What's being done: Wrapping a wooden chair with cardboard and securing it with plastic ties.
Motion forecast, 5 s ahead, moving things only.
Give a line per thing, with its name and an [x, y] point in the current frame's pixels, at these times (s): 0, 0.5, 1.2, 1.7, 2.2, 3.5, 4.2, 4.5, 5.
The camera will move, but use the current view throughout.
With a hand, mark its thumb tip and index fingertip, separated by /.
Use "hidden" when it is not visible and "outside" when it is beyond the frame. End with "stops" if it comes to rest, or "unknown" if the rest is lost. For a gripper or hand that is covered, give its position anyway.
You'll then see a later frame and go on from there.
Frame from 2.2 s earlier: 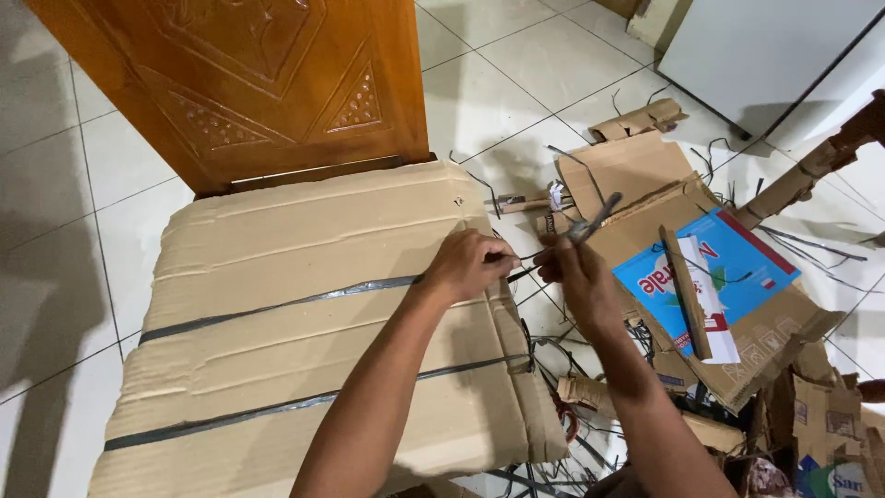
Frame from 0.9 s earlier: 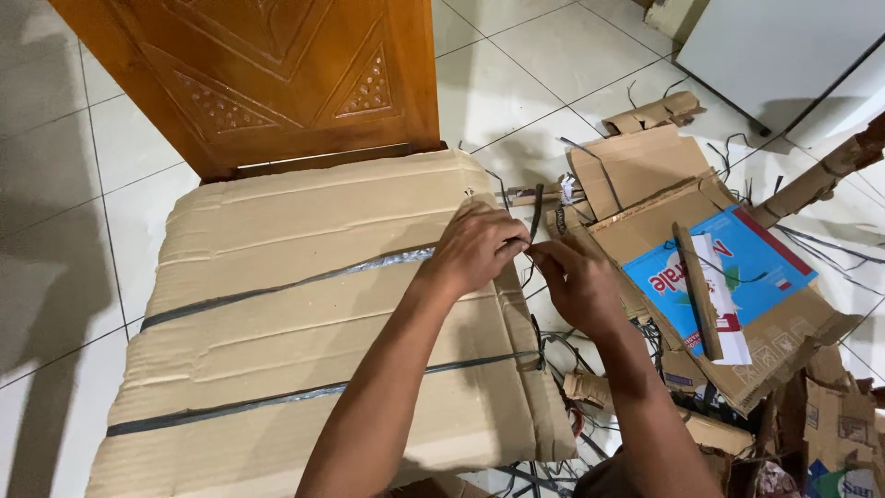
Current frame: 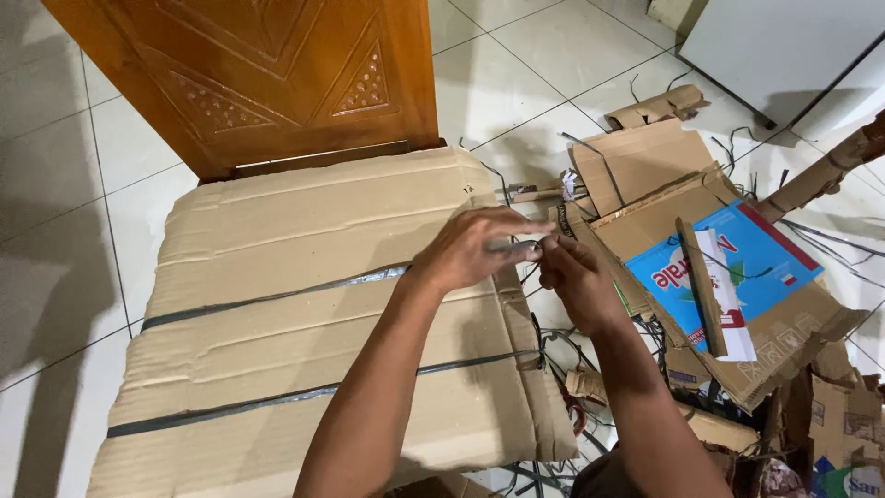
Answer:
dark gray plastic tie: [387, 273] [382, 280] [395, 275] [399, 274] [399, 281] [372, 284] [389, 283] [402, 288] [395, 289]
left hand: [536, 248]/[545, 232] [516, 219]/[511, 252] [526, 219]/[512, 252] [534, 215]/[528, 249] [519, 212]/[518, 245] [514, 257]/[516, 260] [528, 249]/[519, 262] stops
right hand: [548, 245]/[535, 255] [534, 257]/[535, 252] [544, 249]/[537, 284] [570, 221]/[566, 234] [543, 225]/[559, 244] [508, 230]/[499, 241] [508, 217]/[506, 230] [521, 256]/[516, 238] [521, 272]/[523, 273]

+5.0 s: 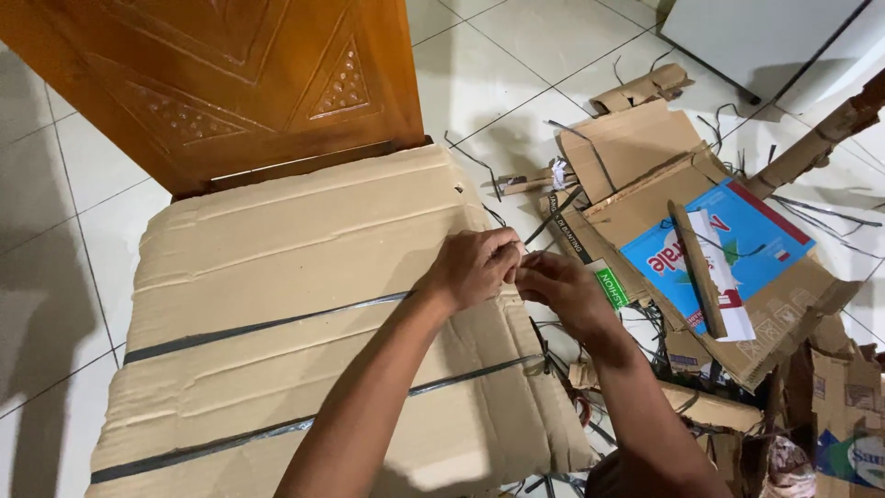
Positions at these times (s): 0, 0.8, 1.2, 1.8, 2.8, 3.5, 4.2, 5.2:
left hand: [520, 248]/[512, 269] [518, 257]/[513, 261] [513, 261]/[509, 261] [508, 273]/[500, 254] [508, 262]/[499, 267] [501, 263]/[490, 272] [505, 277]/[495, 276] [516, 276]/[505, 278]
right hand: [512, 273]/[514, 274] [522, 273]/[515, 280] [521, 272]/[525, 269] [515, 270]/[510, 265] [525, 258]/[517, 267] [527, 259]/[528, 265] [528, 262]/[527, 267] [585, 231]/[569, 248]

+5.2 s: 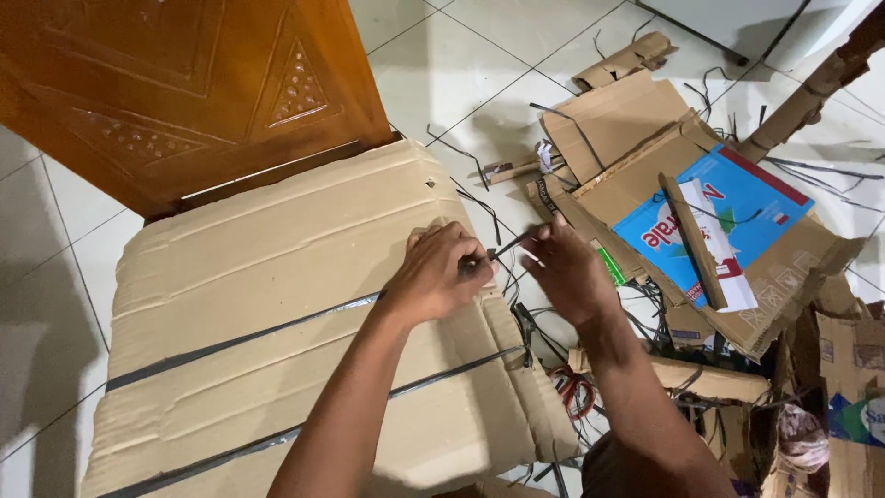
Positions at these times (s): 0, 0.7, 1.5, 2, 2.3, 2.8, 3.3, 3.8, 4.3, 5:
dark gray plastic tie: [359, 303] [373, 311] [370, 301] [359, 288] [359, 287] [325, 230] stops
left hand: [490, 271]/[481, 274] [511, 252]/[493, 275] [461, 210]/[470, 237] [444, 191]/[461, 217] [479, 209]/[475, 220] [493, 312]/[486, 296] [463, 463]/[426, 386] [431, 425]/[432, 396] [458, 461]/[446, 416] [695, 457]/[677, 439]
right hand: [559, 217]/[545, 236] [521, 213]/[523, 231] [549, 211]/[542, 215] [467, 273]/[474, 248] [466, 273]/[473, 253] [538, 299]/[539, 288] [490, 454]/[467, 413] [478, 427]/[456, 410] [486, 452]/[471, 426] [634, 421]/[633, 388]

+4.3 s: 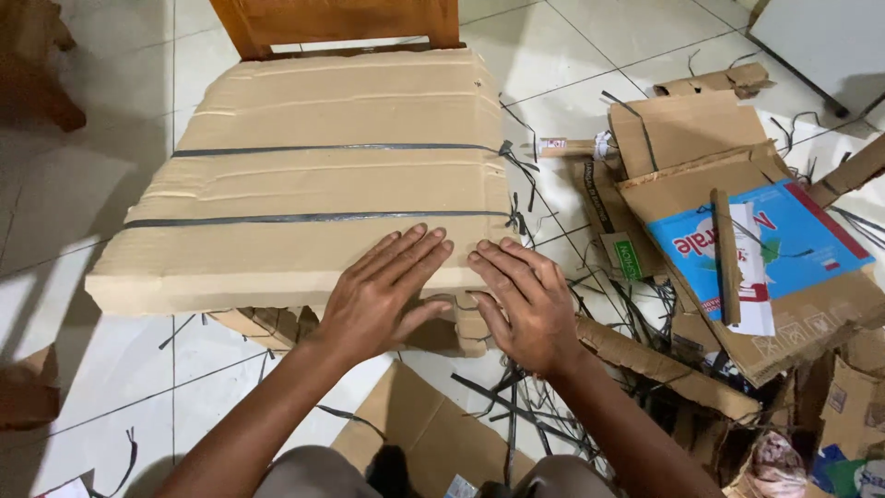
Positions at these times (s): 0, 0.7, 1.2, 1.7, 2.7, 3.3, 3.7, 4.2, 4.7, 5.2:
dark gray plastic tie: hidden hidden hidden hidden [578, 349] [600, 304] [614, 372] [588, 367] [672, 346] [619, 337]
left hand: [446, 296]/[448, 245] [664, 384]/[651, 367] [599, 379]/[614, 351] [576, 394]/[587, 348] [585, 374]/[594, 351] [587, 323]/[597, 339] [605, 416]/[603, 430] [593, 317]/[605, 326] [564, 301]/[565, 317] [604, 358]/[609, 358]
right hand: [472, 287]/[467, 255] [616, 369]/[626, 342] [706, 363]/[720, 357] [787, 388]/[784, 362] [644, 358]/[635, 354] [566, 461]/[552, 459] [643, 335]/[620, 332] [593, 372]/[584, 383] [786, 347]/[775, 359] [655, 352]/[642, 322]

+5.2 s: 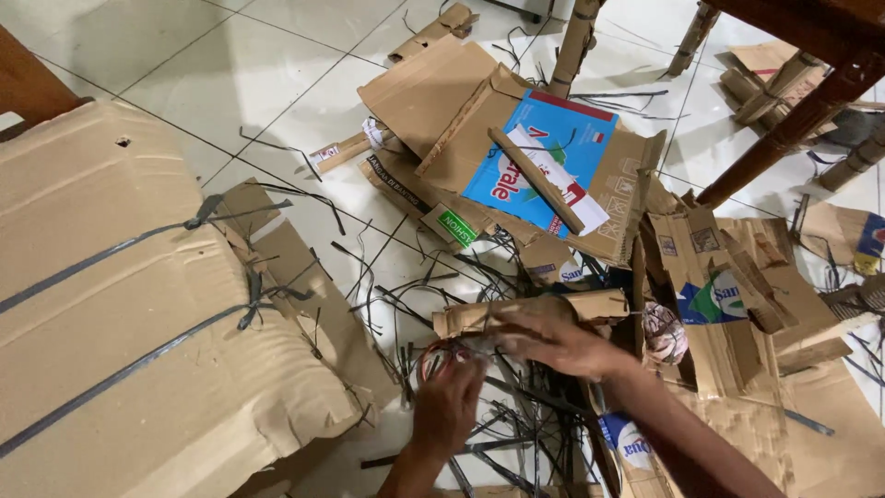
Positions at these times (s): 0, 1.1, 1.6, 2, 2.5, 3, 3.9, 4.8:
dark gray plastic tie: [477, 343] outside outside outside outside outside outside outside
left hand: [478, 373]/[483, 366] outside outside outside outside outside outside [261, 482]/outside
right hand: [511, 345]/[488, 313] outside outside outside outside outside outside [371, 374]/[374, 381]

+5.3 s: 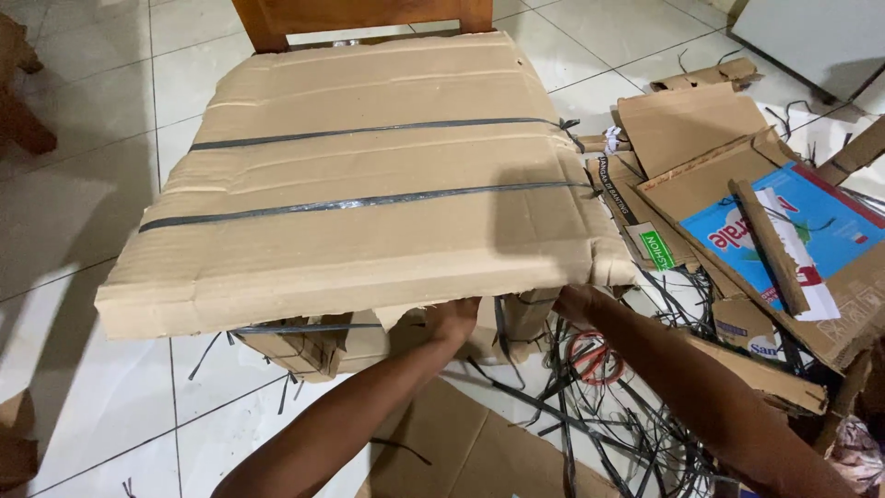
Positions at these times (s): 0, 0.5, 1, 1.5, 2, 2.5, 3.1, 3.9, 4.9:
dark gray plastic tie: [339, 326] [325, 325] [415, 343] [586, 158] [570, 157] [208, 111] [208, 100] [455, 51] [497, 74]
left hand: [481, 295]/[468, 308] [485, 299]/[466, 310] [400, 377]/[404, 343] [70, 216]/[52, 211] [270, 52]/[265, 63] [282, 55]/[284, 54] [285, 42]/[300, 43] [284, 52]/[287, 54] [330, 66]/[329, 55]
right hand: [559, 308]/[563, 311] [548, 307]/[557, 308] [618, 277]/[611, 269] [600, 146]/[590, 135] [552, 161]/[543, 139] [640, 104]/[627, 102] [458, 54]/[459, 53] [386, 66]/[390, 68] [396, 46]/[402, 68]

